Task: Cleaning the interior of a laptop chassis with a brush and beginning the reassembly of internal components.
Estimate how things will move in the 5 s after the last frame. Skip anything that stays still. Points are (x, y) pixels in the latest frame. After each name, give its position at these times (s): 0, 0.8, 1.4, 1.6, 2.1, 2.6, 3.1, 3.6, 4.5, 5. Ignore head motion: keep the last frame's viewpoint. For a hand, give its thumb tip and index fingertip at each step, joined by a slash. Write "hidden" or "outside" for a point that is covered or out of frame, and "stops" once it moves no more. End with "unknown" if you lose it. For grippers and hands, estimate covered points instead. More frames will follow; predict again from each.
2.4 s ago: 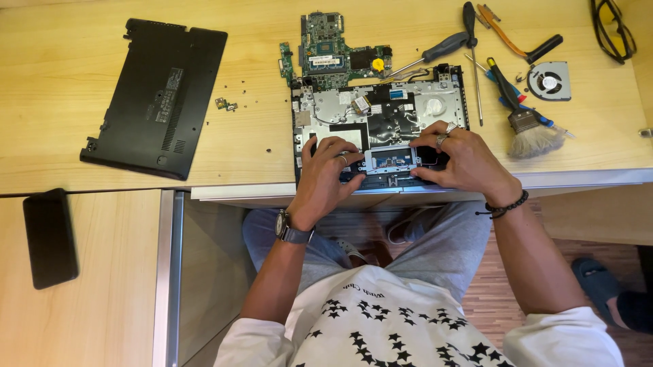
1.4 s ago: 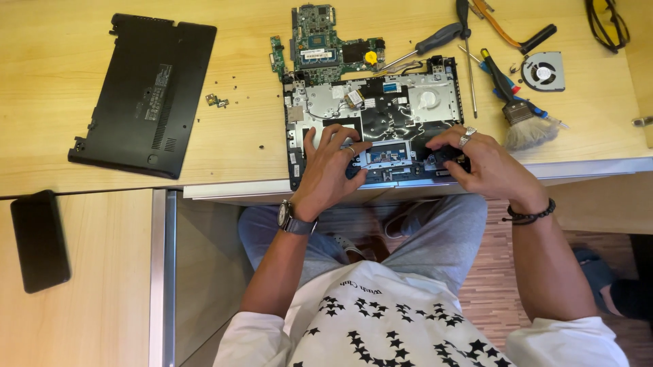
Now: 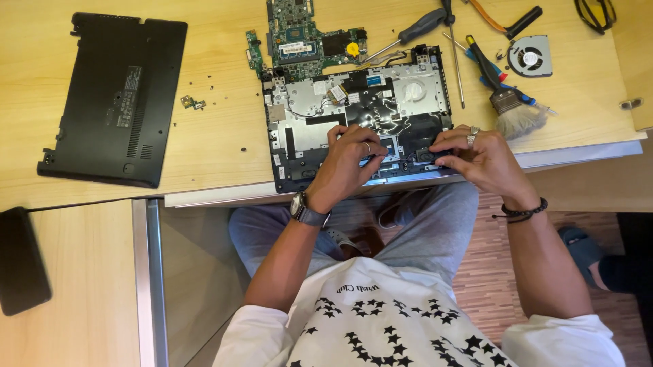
small black laptop speaker module: (433, 155) (435, 156) (439, 159) (433, 162) (425, 169) (425, 163) (432, 155) stops
right hand: (436, 162)/(431, 151) (438, 165)/(433, 151) (433, 165)/(432, 153) (430, 170)/(433, 158) (423, 176)/(430, 170) (423, 171)/(429, 162) (429, 168)/(424, 146) (443, 162)/(439, 150) (443, 161)/(439, 146) (438, 160)/(434, 145)

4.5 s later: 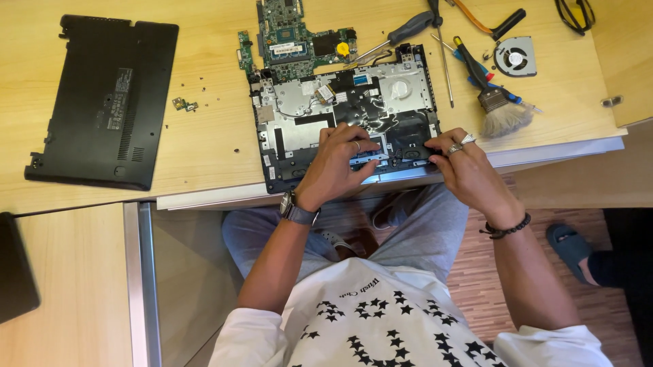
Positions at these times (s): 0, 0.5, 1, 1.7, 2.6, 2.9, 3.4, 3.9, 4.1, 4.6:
left hand: (376, 163)/(378, 152) (377, 164)/(377, 153) (377, 162)/(379, 151) (420, 157)/(425, 140) (416, 158)/(422, 138) (413, 157)/(420, 137) (412, 159)/(418, 143) (411, 158)/(418, 139) (406, 163)/(417, 140) (401, 167)/(409, 149)
right hand: (430, 158)/(426, 143) (426, 157)/(422, 142) (425, 160)/(428, 137) (440, 151)/(439, 137) (436, 148)/(434, 139) (441, 142)/(438, 131) (437, 152)/(433, 144) (432, 150)/(431, 136) (424, 156)/(423, 140) (417, 170)/(422, 154)

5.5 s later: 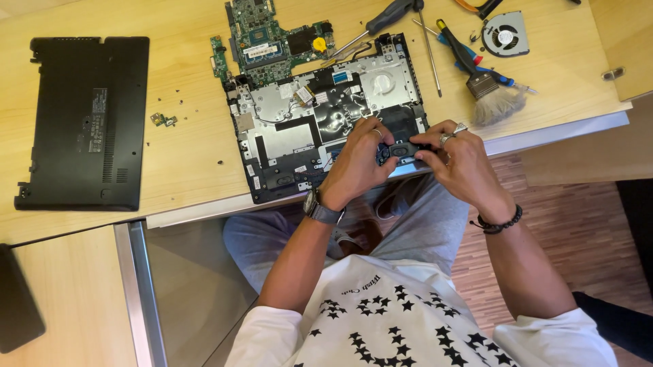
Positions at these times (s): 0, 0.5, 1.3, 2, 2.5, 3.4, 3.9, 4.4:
paintbrush with black and yellow handle: (482, 84) (482, 84) (482, 84) (482, 84) (482, 84) (482, 84) (551, 37) (551, 23)
left hand: (393, 161)/(391, 145) (392, 160)/(390, 145) (392, 162)/(389, 147) (398, 157)/(394, 143) (403, 154)/(404, 142) stops
right hand: (420, 154)/(415, 140) (418, 149)/(412, 137) (415, 151)/(410, 138) (432, 142)/(426, 127) (417, 154)/(410, 141) (466, 110)/(501, 63) (549, 51)/(550, 40) (569, 22)/(569, 16)

